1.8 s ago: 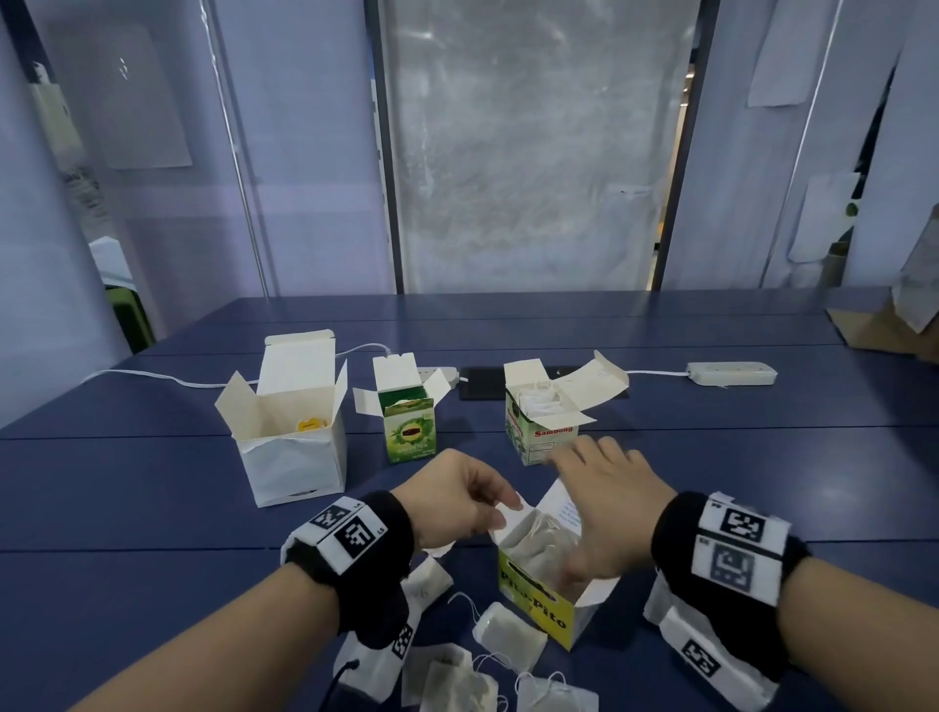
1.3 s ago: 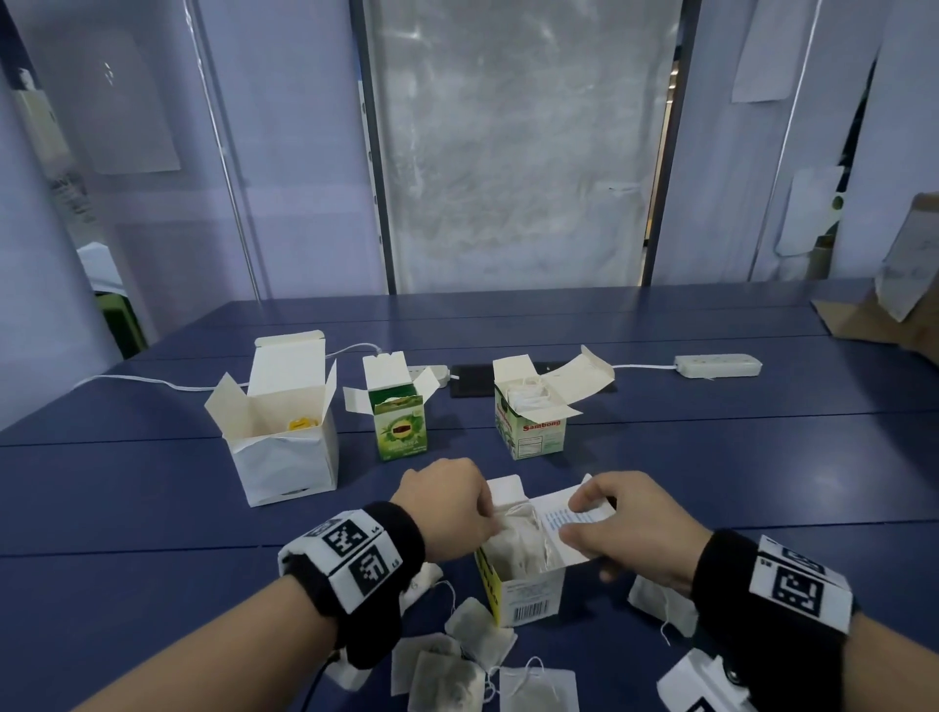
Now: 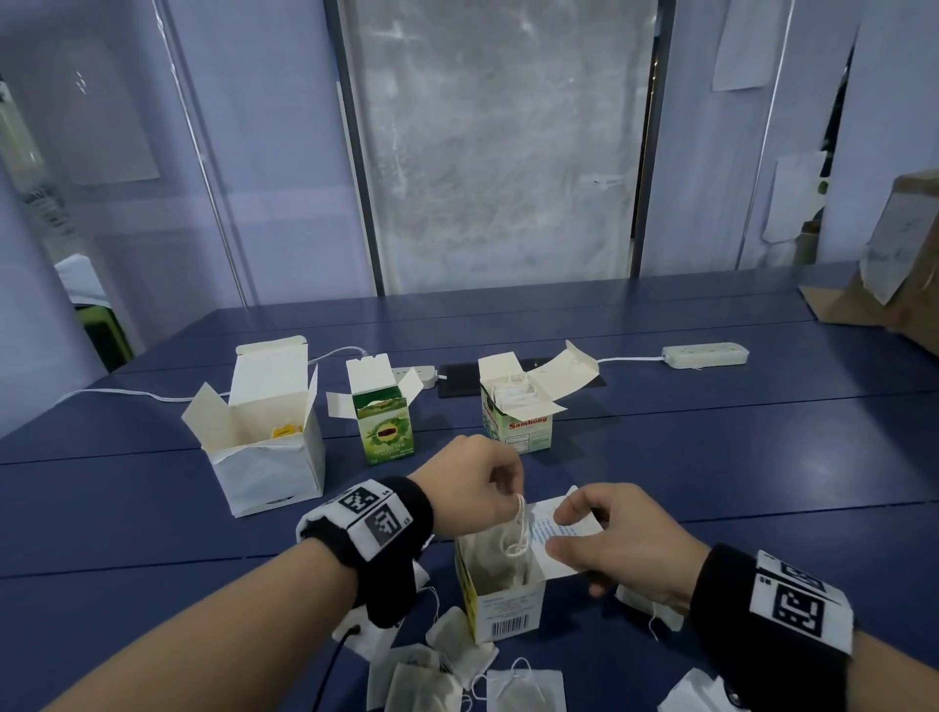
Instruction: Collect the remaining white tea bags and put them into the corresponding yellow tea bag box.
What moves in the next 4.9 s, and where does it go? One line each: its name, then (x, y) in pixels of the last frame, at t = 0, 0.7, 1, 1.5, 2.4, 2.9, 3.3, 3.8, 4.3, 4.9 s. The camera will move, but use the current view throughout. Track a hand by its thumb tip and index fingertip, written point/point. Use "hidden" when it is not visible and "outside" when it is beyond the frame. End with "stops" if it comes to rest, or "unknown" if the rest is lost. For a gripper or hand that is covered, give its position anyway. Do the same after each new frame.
yellow tea box: (500, 581) (495, 589) (494, 597) (495, 594) (498, 606) (485, 632) (506, 531) (484, 519) stops
white tea bag: hidden hidden hidden hidden hidden hidden (352, 549) (364, 543) (318, 505) (351, 492)
left hand: (513, 498)/(516, 499) (456, 459)/(451, 448) (513, 544)/(524, 522) (506, 499)/(505, 501) (485, 522)/(510, 482) (484, 465)/(494, 470) (372, 540)/(384, 525) (354, 573)/(364, 528) (302, 513)/(298, 518) (325, 493)/(330, 507)
right hand: (544, 543)/(557, 523) (536, 558)/(548, 535) (532, 558)/(545, 536) (541, 558)/(553, 537) (546, 580)/(556, 556) (539, 604)/(544, 567) (557, 496)/(556, 482) (522, 513)/(494, 476) (516, 500)/(468, 486) (371, 487)/(372, 503)

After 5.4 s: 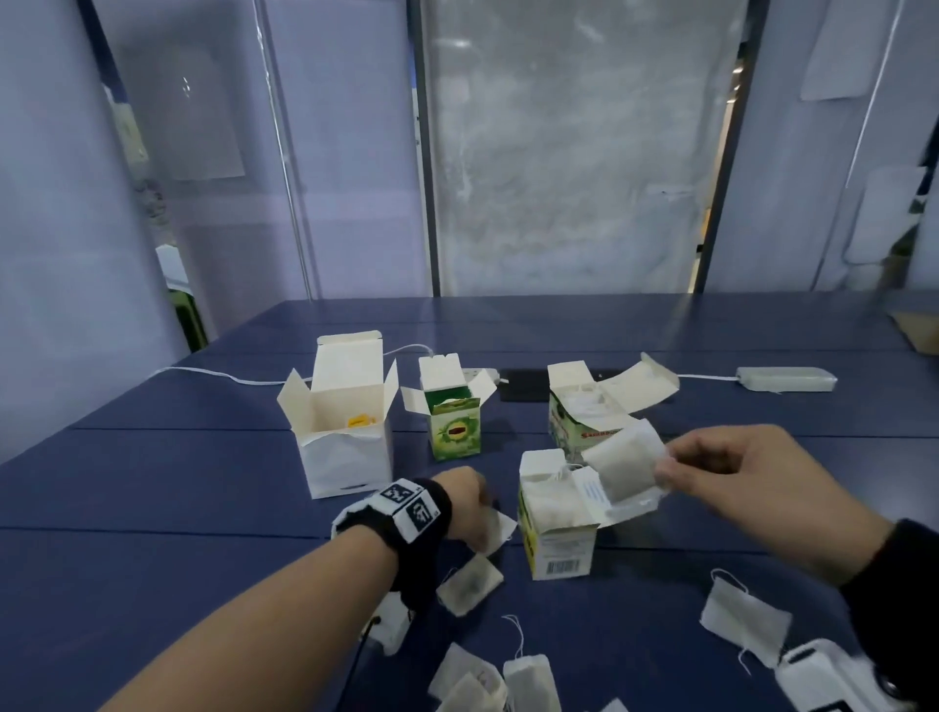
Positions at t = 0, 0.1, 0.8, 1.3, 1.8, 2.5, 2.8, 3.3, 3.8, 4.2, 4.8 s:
white tea bag: (625, 461) (625, 460) (470, 464) (448, 469) (519, 445) (610, 469) (572, 415) (596, 445) (655, 475) (736, 503) (733, 499)
white tea bag: (745, 620) (745, 620) (745, 620) (745, 620) (745, 620) (745, 620) (748, 621) (803, 645) (861, 608) outside (722, 524)
left hand: (483, 541)/(481, 509) (478, 531)/(472, 506) (447, 466)/(467, 457) (438, 471)/(461, 453) (504, 446)/(527, 431) (588, 474)/(605, 463) (560, 423)/(570, 415) (590, 449)/(607, 442) (643, 480)/(657, 460) (721, 509)/(736, 489) (689, 466)/(738, 495)
right hand: (651, 468)/(650, 477) (650, 470)/(649, 477) (497, 465)/(501, 480) (484, 502)/(489, 513) (540, 498)/(529, 483) (790, 534)/(787, 527) (752, 622)/(751, 566) (783, 642)/(781, 581) (883, 624)/(863, 580) outside (724, 522)/(750, 522)

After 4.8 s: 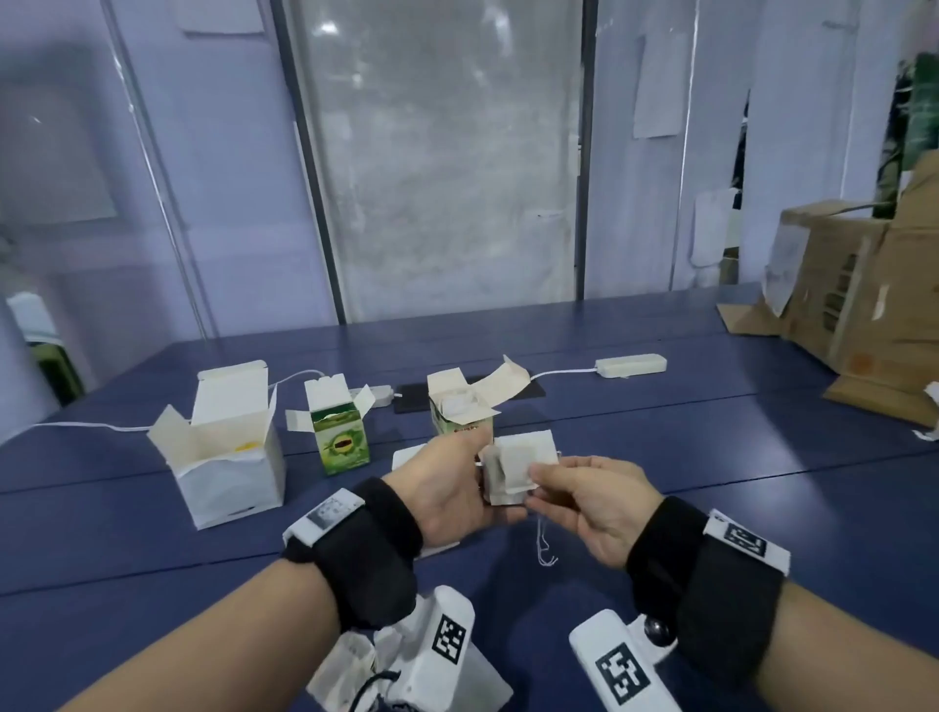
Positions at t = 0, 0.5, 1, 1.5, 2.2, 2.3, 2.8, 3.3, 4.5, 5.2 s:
white tea bag: (511, 473) (423, 492) (363, 462) (373, 496) hidden hidden hidden hidden hidden hidden
white tea bag: (481, 686) (481, 686) (471, 693) (507, 459) (418, 498) (410, 507) (363, 476) (433, 451) (439, 511) hidden
left hand: (498, 435)/(537, 452) (410, 497)/(438, 486) (347, 461)/(363, 452) (356, 497)/(377, 485) (402, 478)/(434, 488) (404, 501)/(427, 491) (350, 470)/(367, 454) (422, 436)/(434, 426) (413, 482)/(410, 478) (416, 488)/(418, 481)
right hand: (527, 474)/(544, 471) (480, 484)/(484, 481) (463, 694)/(432, 630) (514, 462)/(520, 470) (432, 503)/(432, 511) (422, 508)/(422, 523) (537, 520)/(536, 520) (438, 467)/(435, 474) (446, 501)/(445, 503) (442, 518)/(456, 515)

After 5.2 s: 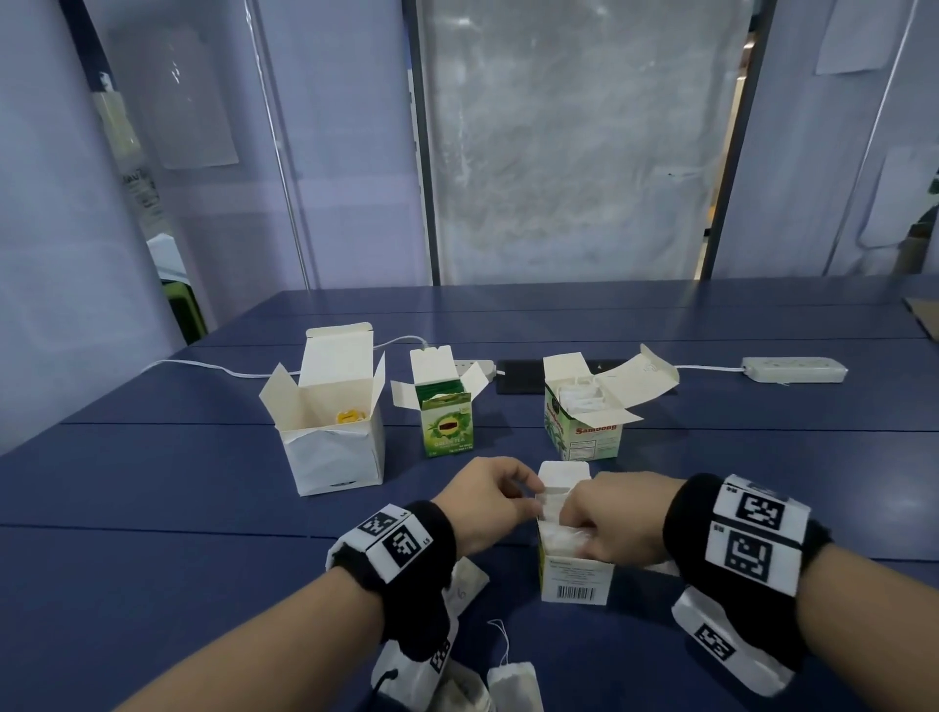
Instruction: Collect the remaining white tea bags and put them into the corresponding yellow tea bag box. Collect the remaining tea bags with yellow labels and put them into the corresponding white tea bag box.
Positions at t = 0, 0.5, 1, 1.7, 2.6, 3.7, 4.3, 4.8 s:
yellow tea box: (575, 551) (575, 548) (582, 545) (579, 547) (588, 555) (587, 602) stops
tea bag with yellow label: (467, 583) (467, 583) (467, 583) (467, 583) (467, 583) (425, 595) (415, 618) (431, 597)
tea bag with yellow label: (514, 687) (514, 687) (514, 687) (514, 687) (514, 687) (543, 711) outside (586, 708)
left hand: (541, 501)/(544, 493) (540, 506)/(542, 495) (547, 503)/(543, 494) (547, 506)/(543, 498) (554, 507)/(560, 500) (436, 598)/(417, 554) (417, 613)/(415, 619) (429, 575)/(427, 590)
right hand: (573, 545)/(595, 548) (589, 526)/(599, 537) (587, 502)/(570, 476) (604, 505)/(592, 462) (678, 471)/(662, 483) (520, 706)/(531, 666) outside outside

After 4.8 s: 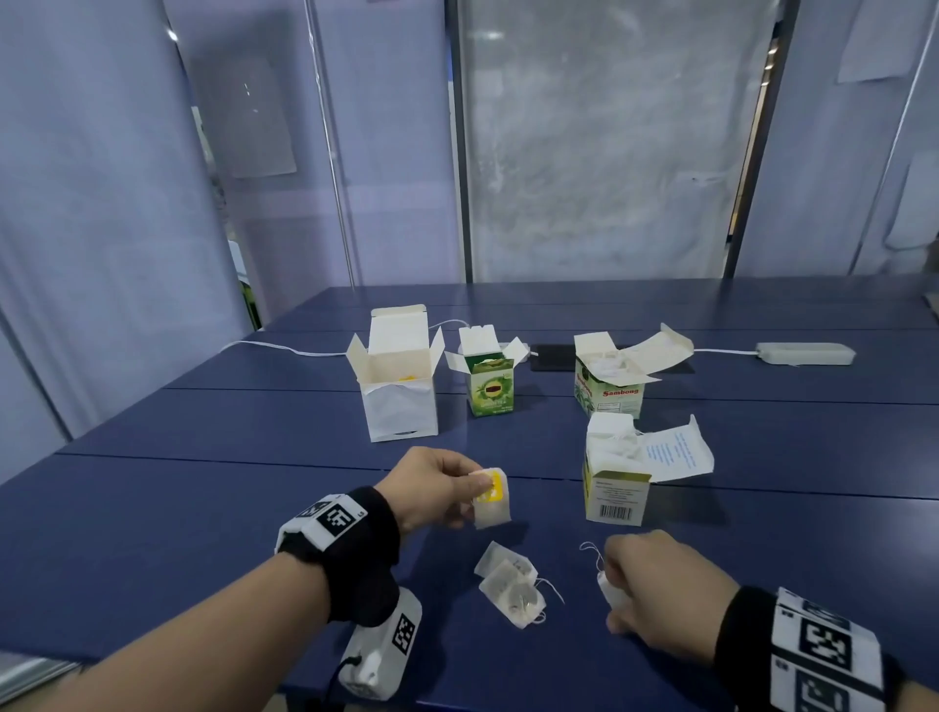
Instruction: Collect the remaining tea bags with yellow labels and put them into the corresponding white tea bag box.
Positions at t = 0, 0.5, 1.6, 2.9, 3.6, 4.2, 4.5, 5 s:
tea bag with yellow label: (490, 498) (523, 512) hidden hidden hidden hidden hidden hidden
tea bag with yellow label: (610, 589) (579, 518) (449, 497) (472, 526) hidden hidden hidden hidden
tea bag with yellow label: (512, 595) (512, 595) (512, 595) (559, 674) (479, 534) (435, 524) (446, 527) hidden
tea bag with yellow label: (502, 562) (502, 562) (502, 562) (502, 562) (502, 562) (502, 681) (521, 681) (437, 459)
left hand: (489, 480)/(488, 490) (513, 490)/(521, 503) (444, 486)/(445, 487) (474, 512)/(465, 505) (467, 517)/(463, 513) (421, 515)/(414, 510) (434, 515)/(427, 510) (433, 453)/(429, 447)
right hand: (602, 599)/(626, 583) (584, 513)/(573, 506) (518, 545)/(531, 541) (550, 652)/(546, 652) (495, 510)/(500, 515) outside (532, 676)/(510, 671) (443, 447)/(446, 445)

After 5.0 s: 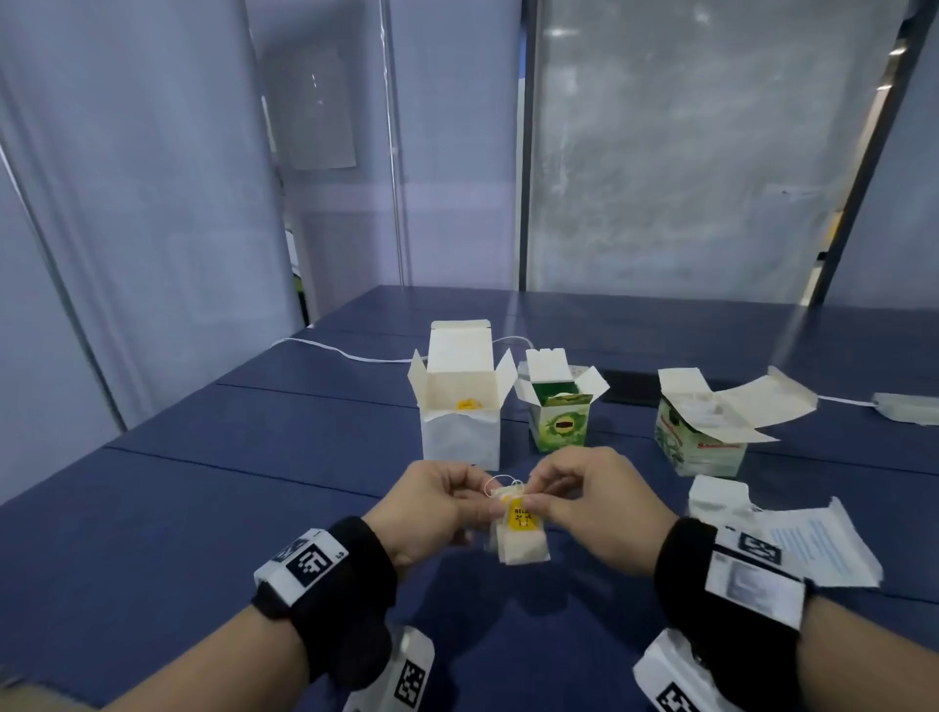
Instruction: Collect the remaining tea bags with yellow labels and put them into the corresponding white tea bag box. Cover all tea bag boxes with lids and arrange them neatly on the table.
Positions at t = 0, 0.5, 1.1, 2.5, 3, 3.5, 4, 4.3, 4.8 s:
white tea box: (461, 418) (461, 418) (459, 417) (479, 473) (482, 492) (491, 496) (495, 493) (498, 487) (500, 475)
tea bag with yellow label: (521, 529) (489, 355) (439, 404) hidden hidden hidden hidden hidden hidden
left hand: (509, 511)/(505, 504) (456, 334)/(447, 340) (411, 389)/(416, 386) (425, 406)/(433, 436) (456, 460)/(429, 384) (461, 440)/(469, 418) (471, 481)/(474, 456) (475, 477)/(475, 454) (474, 467)/(472, 458)
right hand: (520, 504)/(526, 505) (485, 344)/(492, 344) (445, 394)/(443, 396) (545, 385)/(549, 371) (500, 466)/(509, 456) (540, 453)/(534, 392) (530, 465)/(512, 444) (535, 461)/(517, 439) (536, 453)/(520, 447)

